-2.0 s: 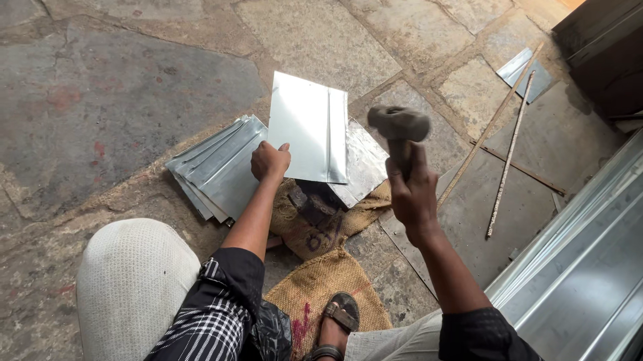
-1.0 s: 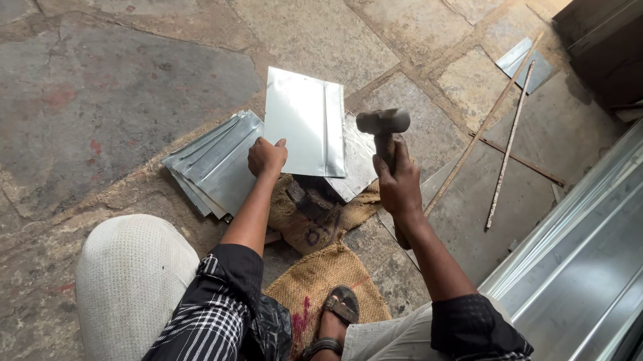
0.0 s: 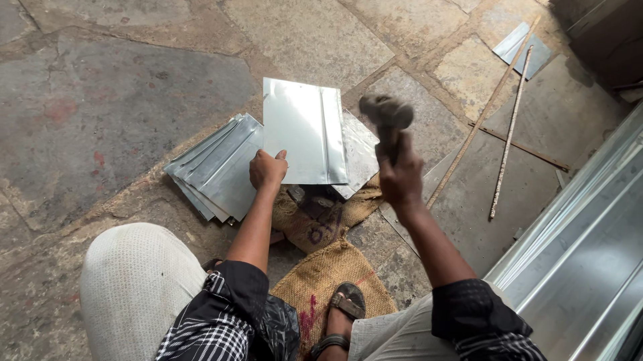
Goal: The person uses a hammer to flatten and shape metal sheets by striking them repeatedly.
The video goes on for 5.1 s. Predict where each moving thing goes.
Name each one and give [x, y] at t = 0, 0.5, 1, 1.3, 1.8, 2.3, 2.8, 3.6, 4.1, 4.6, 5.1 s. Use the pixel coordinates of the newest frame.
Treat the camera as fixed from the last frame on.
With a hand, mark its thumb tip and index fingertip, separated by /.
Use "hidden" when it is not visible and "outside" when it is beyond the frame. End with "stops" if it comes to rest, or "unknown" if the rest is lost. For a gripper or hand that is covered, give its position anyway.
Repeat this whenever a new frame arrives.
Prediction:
hammer with wooden handle: [389, 138] [390, 145] [400, 135] [367, 159] [363, 173] [360, 165] [358, 168] [396, 125] [380, 144] [379, 127] [377, 146]
rectangular ridged metal sheet: [304, 132] [307, 134] [306, 135] [305, 136] [306, 141] [305, 142] [306, 140] [307, 144] [304, 149] stops
left hand: [285, 153]/[269, 161] [287, 155]/[269, 163] [285, 157]/[267, 163] [284, 158]/[266, 164] [285, 160]/[268, 166] [286, 161]/[268, 167] [285, 161]/[267, 167] [284, 166]/[267, 172] [285, 168]/[267, 174] stops
right hand: [377, 150]/[379, 150] [379, 153]/[384, 140] [387, 145]/[390, 135] [362, 166]/[366, 163] [362, 176]/[367, 172] [358, 165]/[362, 159] [359, 169]/[363, 163] [383, 139]/[388, 126] [377, 154]/[381, 140] [375, 139]/[380, 119] [371, 152]/[376, 137]

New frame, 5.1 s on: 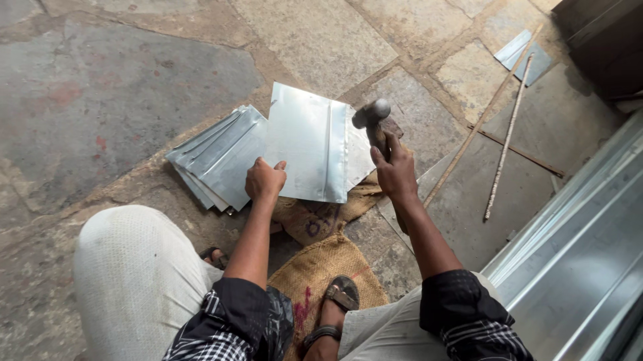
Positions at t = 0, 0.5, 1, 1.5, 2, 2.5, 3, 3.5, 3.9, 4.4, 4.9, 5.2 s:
hammer with wooden handle: [379, 141] [381, 136] [378, 149] [372, 143] [367, 143] [363, 140] [361, 145] [358, 140] [370, 118] [388, 145] [411, 166] [458, 157]
rectangular ridged metal sheet: [307, 143] [308, 145] [309, 147] [309, 157] [307, 159] [306, 164] [307, 164] [307, 170] [306, 173] [305, 163] [361, 132] [343, 157]
left hand: [284, 164]/[265, 169] [286, 167]/[267, 170] [285, 170]/[265, 172] [285, 175]/[267, 179] [286, 179]/[267, 185] [284, 183]/[264, 187] [284, 184]/[265, 189] [284, 187]/[265, 193] [283, 190]/[262, 195] [278, 180]/[256, 181] [308, 132]/[307, 137] [293, 151]/[299, 152]
right hand: [373, 148]/[378, 132] [377, 145]/[382, 127] [374, 158]/[378, 149] [367, 147]/[370, 137] [364, 147]/[369, 137] [362, 140]/[369, 129] [364, 147]/[368, 138] [361, 141]/[368, 130] [368, 129]/[375, 117] [388, 156]/[395, 151] [414, 160]/[410, 173] [454, 157]/[459, 155]

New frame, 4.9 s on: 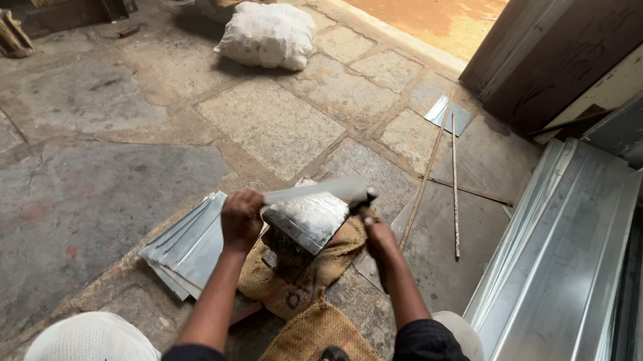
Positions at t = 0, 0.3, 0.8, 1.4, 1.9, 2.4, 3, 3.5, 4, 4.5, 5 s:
hammer with wooden handle: [367, 215] [405, 201] [380, 189] [333, 221] [324, 196] [317, 204] [318, 209] [323, 199] [322, 197] [316, 211] [314, 212]
rectangular ridged metal sheet: [311, 192] [300, 216] [292, 219] [265, 200] [256, 185] [256, 186] [256, 184] [263, 186] [261, 190] [260, 191] [264, 197]
left hand: [261, 198]/[261, 203] [251, 218]/[257, 217] [272, 241]/[265, 250] [255, 218]/[235, 215] [250, 202]/[223, 204] [250, 202]/[220, 203] [250, 202]/[224, 203] [256, 205]/[231, 204] [255, 206]/[229, 207] [252, 207]/[224, 206] [257, 214]/[229, 213]
right hand: [367, 209]/[368, 221] [401, 202]/[407, 198] [377, 194]/[380, 181] [335, 229]/[339, 207] [324, 216]/[323, 192] [319, 218]/[313, 191] [320, 224]/[315, 202] [324, 215]/[321, 197] [323, 216]/[318, 195] [321, 221]/[314, 203] [320, 218]/[316, 205]

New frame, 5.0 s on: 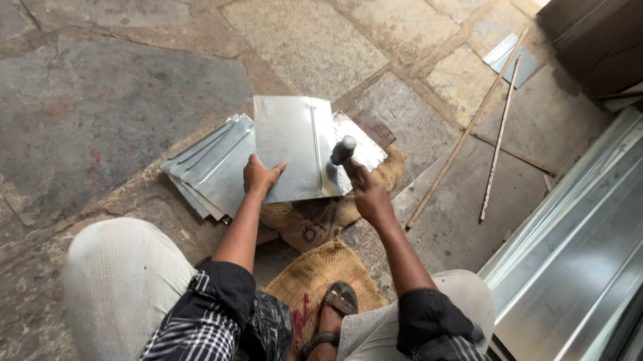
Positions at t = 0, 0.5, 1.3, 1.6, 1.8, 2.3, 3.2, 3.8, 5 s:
hammer with wooden handle: [352, 170] [353, 175] [372, 155] [362, 163] [375, 154] [363, 160] [358, 157] [351, 166] [365, 157]
rectangular ridged metal sheet: [296, 148] [293, 152] [299, 163] [298, 162] [298, 163] [297, 164] [300, 170] [297, 170] [305, 184]
left hand: [287, 165]/[260, 161] [285, 167]/[256, 163] [285, 180]/[257, 176] [285, 179]/[255, 176] [286, 180]/[256, 176] [286, 181]/[256, 177] [286, 187]/[256, 183] [285, 186]/[253, 180] [291, 202]/[260, 194]
right hand: [358, 178]/[355, 163] [357, 187]/[354, 168] [369, 173]/[370, 149] [363, 179]/[364, 156] [370, 174]/[372, 153] [362, 181]/[363, 156] [358, 175]/[357, 148] [357, 176]/[351, 157] [365, 172]/[361, 148]

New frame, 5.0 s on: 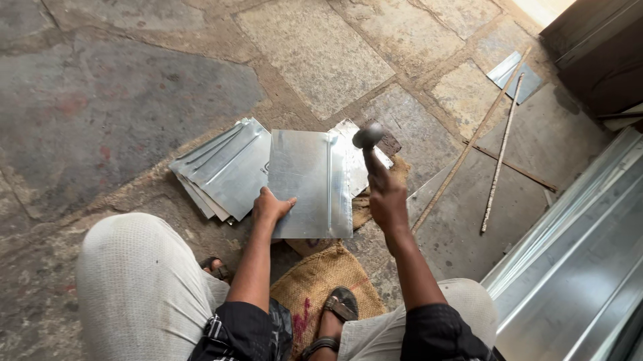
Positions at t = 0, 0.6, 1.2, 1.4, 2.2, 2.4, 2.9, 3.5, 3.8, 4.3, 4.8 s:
hammer with wooden handle: [373, 160] [379, 169] [362, 181] [389, 158] [387, 134] [360, 163] [357, 167] [369, 153] [375, 141] [368, 147] [368, 149]
right hand: [372, 175]/[369, 150] [380, 191]/[380, 166] [364, 191]/[368, 174] [380, 169]/[396, 155] [377, 151]/[391, 128] [361, 169]/[369, 147] [356, 175]/[363, 151] [368, 164]/[373, 143] [369, 163]/[375, 145] [363, 172]/[369, 146] [362, 172]/[368, 148]

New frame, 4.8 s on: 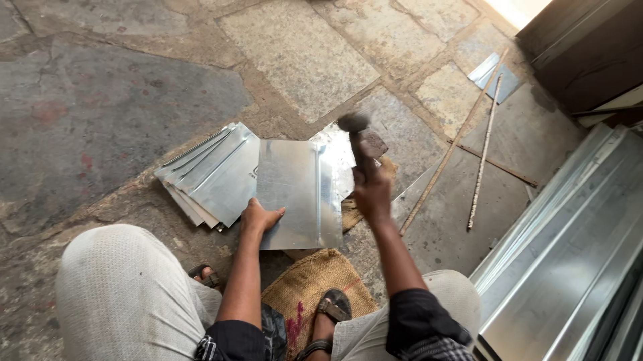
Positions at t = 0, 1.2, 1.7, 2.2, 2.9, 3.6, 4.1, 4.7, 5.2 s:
hammer with wooden handle: [360, 149] [350, 165] [349, 161] [350, 168] [365, 158] [350, 172] [348, 175] [352, 173] [354, 183]
rectangular ridged metal sheet: [298, 195] [298, 190] [297, 188] [298, 186] [299, 183] [299, 167] [299, 166] [293, 154] [289, 156]
left hand: [284, 210]/[254, 202] [284, 203]/[255, 199] [283, 204]/[251, 199] [284, 202]/[253, 198] [285, 199]/[254, 195] [287, 183]/[258, 180] [287, 182]/[257, 179] [284, 168]/[257, 168] [280, 172]/[252, 173]
right hand: [355, 171]/[359, 148] [352, 173]/[354, 152] [350, 174]/[349, 154] [355, 182]/[354, 164] [367, 185]/[367, 166] [356, 184]/[352, 170] [355, 191]/[355, 170] [356, 190]/[357, 164] [357, 199]/[358, 175]

